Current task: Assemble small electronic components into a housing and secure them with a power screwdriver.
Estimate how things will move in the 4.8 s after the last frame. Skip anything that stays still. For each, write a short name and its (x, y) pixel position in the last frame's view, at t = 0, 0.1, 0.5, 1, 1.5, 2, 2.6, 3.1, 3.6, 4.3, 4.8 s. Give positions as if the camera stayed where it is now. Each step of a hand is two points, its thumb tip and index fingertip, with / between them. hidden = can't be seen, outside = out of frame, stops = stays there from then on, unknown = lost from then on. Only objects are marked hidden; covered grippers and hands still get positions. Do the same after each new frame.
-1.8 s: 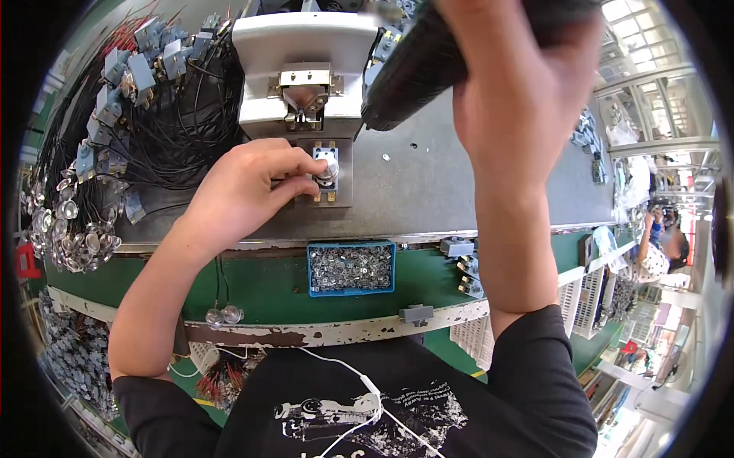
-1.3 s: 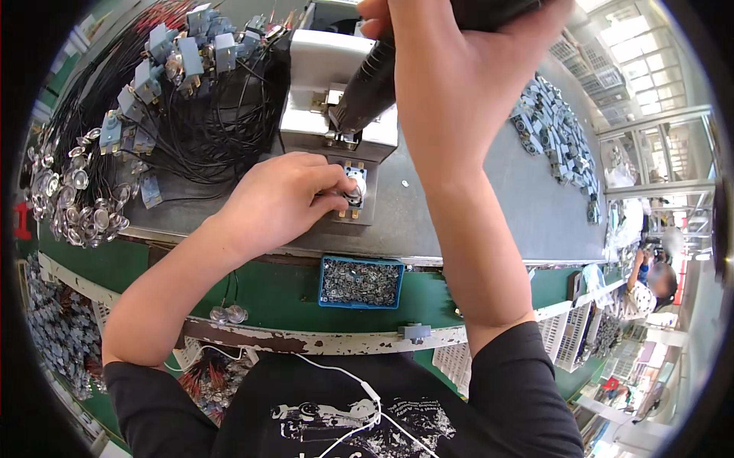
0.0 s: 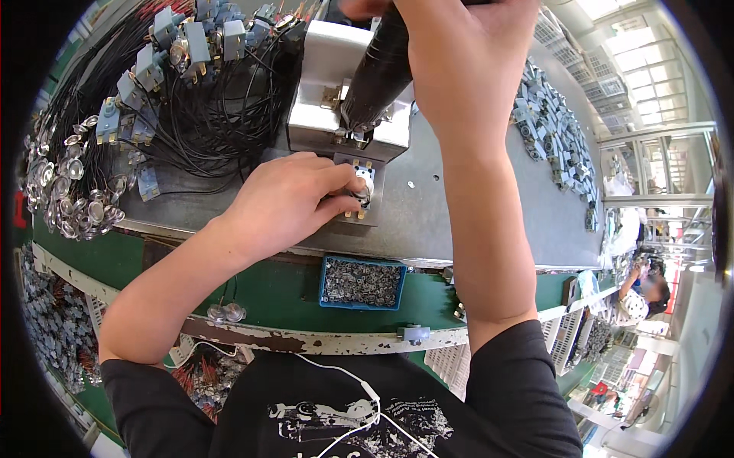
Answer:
black power screwdriver: (390, 55) (391, 60) (490, 84) (492, 89) (496, 80) (492, 81) (445, 85) (482, 118) (378, 78) (422, 90) (507, 134)
left hand: (351, 206)/(345, 189) (348, 207)/(343, 190) (347, 205)/(343, 186) (344, 205)/(341, 186) (347, 204)/(343, 186) (345, 205)/(341, 188) (348, 205)/(344, 182) (343, 297)/(345, 292) (358, 299)/(359, 295) (361, 305)/(369, 303) (348, 205)/(343, 198)
right hand: outside outside (417, 4)/outside (440, 14)/(501, 9) (395, 42)/(438, 25) (395, 46)/(447, 25) (363, 65)/(496, 4) (491, 70)/(558, 49) outside outside (498, 54)/(533, 49)

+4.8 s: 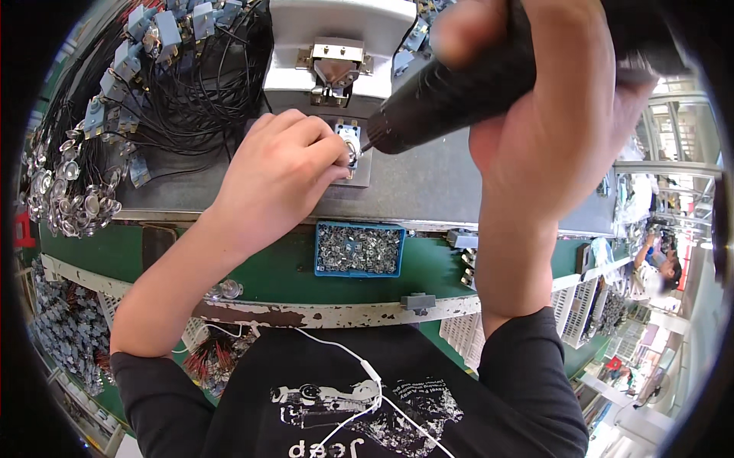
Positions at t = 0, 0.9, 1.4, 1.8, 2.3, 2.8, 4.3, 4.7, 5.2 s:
black power screwdriver: (499, 74) (510, 71) (480, 68) (473, 50) (443, 49) stops
blue-gray switch housing: (349, 147) (349, 147) (349, 147) (349, 147) (339, 162) (95, 158) (114, 213) stops
metal disc with black lead: (350, 149) (350, 149) (343, 157) (337, 163) (329, 172) (80, 149) (99, 202) stops
blue-gray switch housing: hidden hidden hidden hidden hidden (462, 243) (345, 145) stops
metal disc with black lead: hidden hidden hidden hidden hidden (239, 290) (356, 278) (381, 253) (411, 163)
left hand: (340, 169)/(333, 161) (342, 172)/(342, 141) (345, 172)/(344, 136) (339, 174)/(347, 137) (318, 200)/(350, 158) (93, 194)/(85, 169) (309, 242)/(314, 229) (321, 217)/(333, 204) (322, 200)/(333, 180)
right hand: outside (406, 15)/(437, 4) (339, 18)/outside outside (593, 108)/(680, 124) (469, 255)/(462, 234) (362, 176)/(349, 145) (372, 263)/(354, 219) (397, 179)/(405, 143)

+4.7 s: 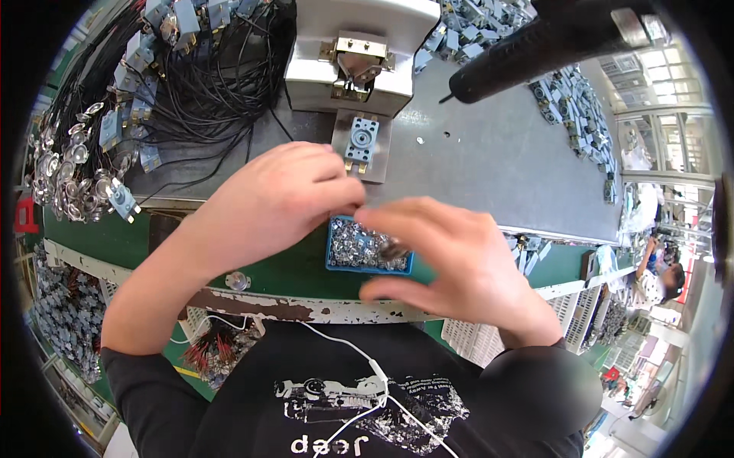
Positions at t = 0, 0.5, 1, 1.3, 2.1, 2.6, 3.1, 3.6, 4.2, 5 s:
black power screwdriver: (550, 44) (550, 44) (550, 44) (550, 44) (550, 44) (529, 48) outside (494, 22) (466, 17) (445, 25)
metal disc with black lead: (393, 248) (429, 159) (403, 200) (398, 197) (362, 146) stops
left hand: (335, 209)/(348, 196) (338, 192)/(350, 171) (332, 196)/(354, 192) (332, 195)/(353, 193) (341, 154)/(350, 135) (353, 163)/(347, 147) (356, 166)/(348, 149) (359, 165)/(351, 145) (355, 165)/(347, 142) (355, 166)/(352, 137)
right hand: (385, 256)/(370, 211) (414, 173)/(424, 137) (387, 218)/(372, 178) (392, 210)/(365, 180) (609, 121)/(613, 61) (560, 9)/outside unknown

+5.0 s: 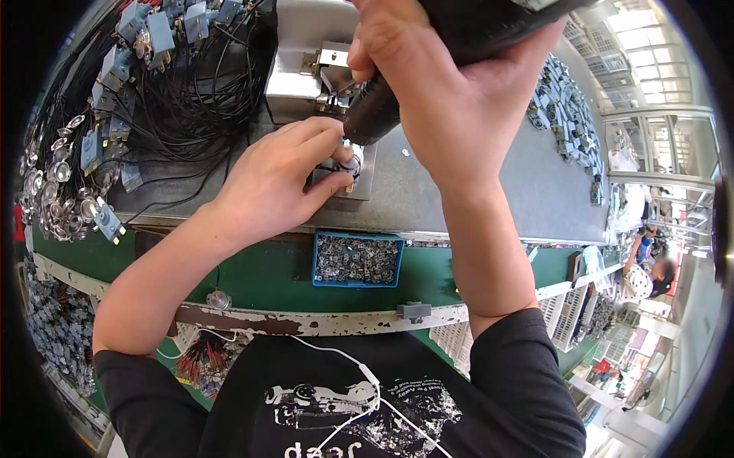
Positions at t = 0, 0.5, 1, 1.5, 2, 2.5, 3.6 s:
black power screwdriver: (436, 40) (380, 65) (379, 95) (504, 83) (356, 13) hidden hidden
left hand: (339, 181)/(336, 151) (339, 177)/(334, 152) (337, 177)/(333, 150) (330, 273)/(333, 268) (342, 275)/(348, 271) (329, 175)/(330, 169) (342, 179)/(340, 147)
right hand: (335, 8)/outside outside outside unknown

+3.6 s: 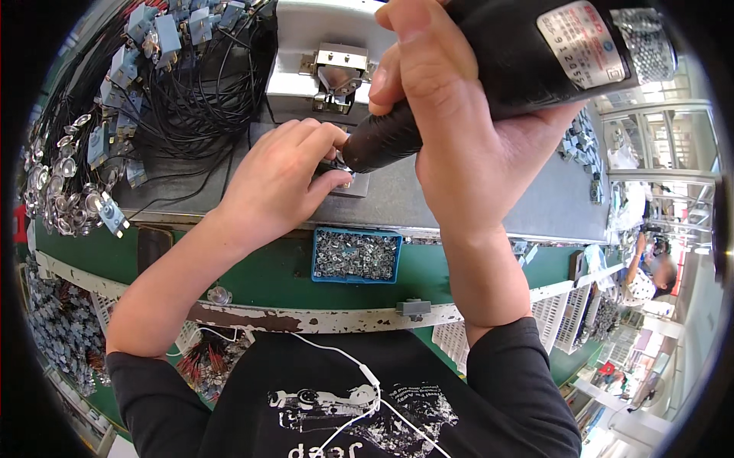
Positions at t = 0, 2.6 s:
left hand: (340, 175)/(338, 144) (175, 152)/(196, 126)

